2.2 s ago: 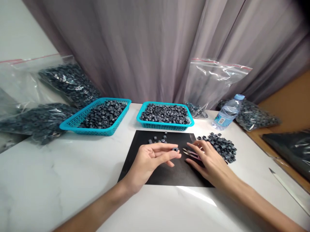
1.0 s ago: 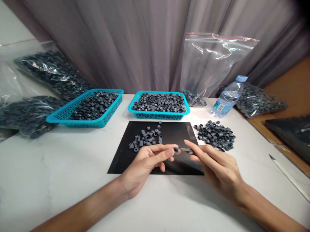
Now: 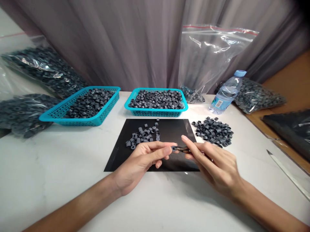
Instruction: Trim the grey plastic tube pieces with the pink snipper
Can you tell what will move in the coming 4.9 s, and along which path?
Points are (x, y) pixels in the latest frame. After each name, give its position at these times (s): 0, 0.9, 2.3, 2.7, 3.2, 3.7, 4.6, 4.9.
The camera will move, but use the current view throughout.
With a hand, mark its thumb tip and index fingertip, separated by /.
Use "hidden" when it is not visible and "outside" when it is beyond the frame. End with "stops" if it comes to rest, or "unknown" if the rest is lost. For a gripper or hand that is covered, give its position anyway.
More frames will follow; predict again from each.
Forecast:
pink snipper: (184, 150) (184, 153) (183, 150) (184, 151) (185, 154) (191, 141) (184, 149) (183, 150)
left hand: (173, 149)/(176, 146) (174, 151)/(179, 153) (173, 148)/(176, 146) (174, 150)/(177, 149) (176, 153)/(179, 153) (176, 153)/(179, 151) (171, 149)/(173, 147) (171, 150)/(175, 147)
right hand: (191, 155)/(187, 138) (192, 158)/(188, 143) (191, 157)/(185, 139) (190, 155)/(187, 138) (193, 157)/(189, 142) (197, 148)/(191, 131) (190, 154)/(183, 139) (190, 155)/(184, 140)

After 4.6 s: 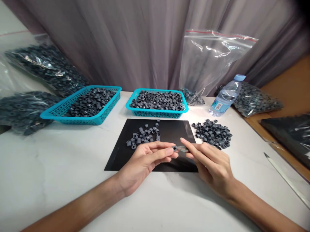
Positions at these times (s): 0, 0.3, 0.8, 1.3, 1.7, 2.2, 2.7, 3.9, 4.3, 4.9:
pink snipper: (184, 150) (184, 151) (185, 153) (186, 153) (186, 154) (188, 156) stops
grey plastic tube piece: (175, 148) (175, 150) (177, 152) (178, 153) (178, 155) stops
left hand: (172, 149)/(174, 147) (172, 150)/(176, 148) (175, 152)/(178, 149) (176, 154)/(179, 152) (177, 155)/(180, 154) (179, 156)/(182, 156) (177, 153)/(180, 152) (179, 156)/(182, 155) stops
right hand: (191, 155)/(184, 139) (190, 155)/(185, 141) (191, 156)/(187, 141) (192, 156)/(188, 142) (193, 157)/(188, 145) (194, 159)/(189, 146) (194, 158)/(190, 143) (192, 159)/(187, 147) (194, 159)/(190, 147) (195, 159)/(190, 144)

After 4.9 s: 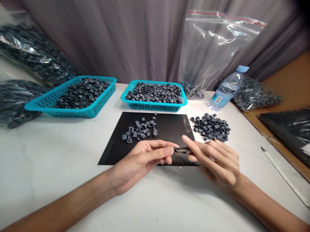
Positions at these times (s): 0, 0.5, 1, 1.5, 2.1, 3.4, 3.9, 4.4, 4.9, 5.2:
pink snipper: (185, 151) (185, 153) (186, 152) (184, 149) (186, 153) (186, 152) (191, 138) (183, 134) (181, 134) (189, 144)
left hand: (175, 151)/(179, 150) (177, 152)/(180, 152) (176, 153)/(181, 152) (174, 148)/(178, 146) (175, 151)/(179, 154) (175, 151)/(181, 152) (176, 150)/(180, 149) (177, 153)/(179, 148) (176, 151)/(180, 147) (172, 145)/(175, 143)
right hand: (192, 154)/(188, 138) (191, 156)/(188, 141) (192, 155)/(187, 142) (191, 153)/(188, 138) (191, 154)/(188, 142) (192, 155)/(188, 143) (198, 142)/(193, 130) (188, 140)/(183, 128) (186, 140)/(181, 131) (193, 150)/(188, 134)

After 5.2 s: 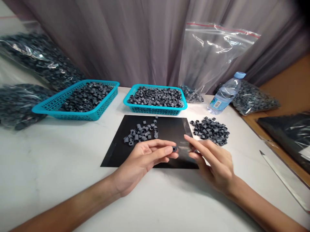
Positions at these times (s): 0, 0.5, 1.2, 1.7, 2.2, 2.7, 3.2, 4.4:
pink snipper: (189, 148) (182, 150) (184, 152) (183, 153) (185, 153) (186, 153) (185, 153) (190, 157)
left hand: (172, 148)/(176, 146) (175, 149)/(173, 146) (175, 153)/(178, 152) (174, 153)/(178, 153) (176, 153)/(178, 153) (176, 154)/(179, 153) (175, 153)/(178, 152) (176, 152)/(173, 147)
right hand: (193, 153)/(188, 137) (189, 153)/(184, 141) (191, 154)/(186, 142) (190, 155)/(185, 142) (192, 155)/(187, 142) (192, 155)/(188, 142) (191, 154)/(186, 143) (183, 157)/(179, 156)

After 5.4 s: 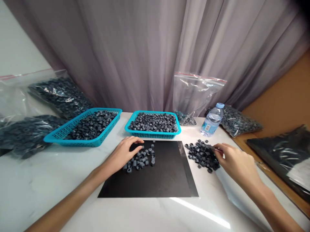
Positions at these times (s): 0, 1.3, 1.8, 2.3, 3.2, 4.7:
pink snipper: (217, 150) (187, 157) (179, 169) (183, 170) (179, 168) (178, 167)
grey plastic tube piece: hidden hidden (159, 154) (171, 166) (161, 151) hidden
left hand: (143, 145)/(144, 144) (148, 148)/(149, 144) (159, 156)/(163, 149) (171, 172)/(177, 161) (161, 149)/(162, 152) (155, 144)/(154, 144)
right hand: (217, 150)/(217, 153) (189, 164)/(185, 152) (183, 173)/(178, 165) (183, 172)/(178, 165) stops

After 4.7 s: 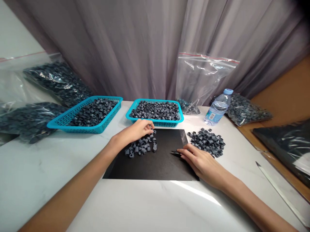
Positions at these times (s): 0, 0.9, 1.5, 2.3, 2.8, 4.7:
grey plastic tube piece: (155, 131) hidden hidden hidden (170, 136) hidden
left hand: (155, 132)/(154, 131) (152, 133)/(155, 133) (156, 129)/(158, 131) (158, 132)/(160, 134) (172, 136)/(175, 135) (203, 53)/(199, 60)
right hand: (184, 157)/(177, 153) (183, 157)/(177, 151) (183, 157)/(177, 152) (183, 158)/(178, 153) (183, 158)/(177, 152) (177, 155)/(172, 151)

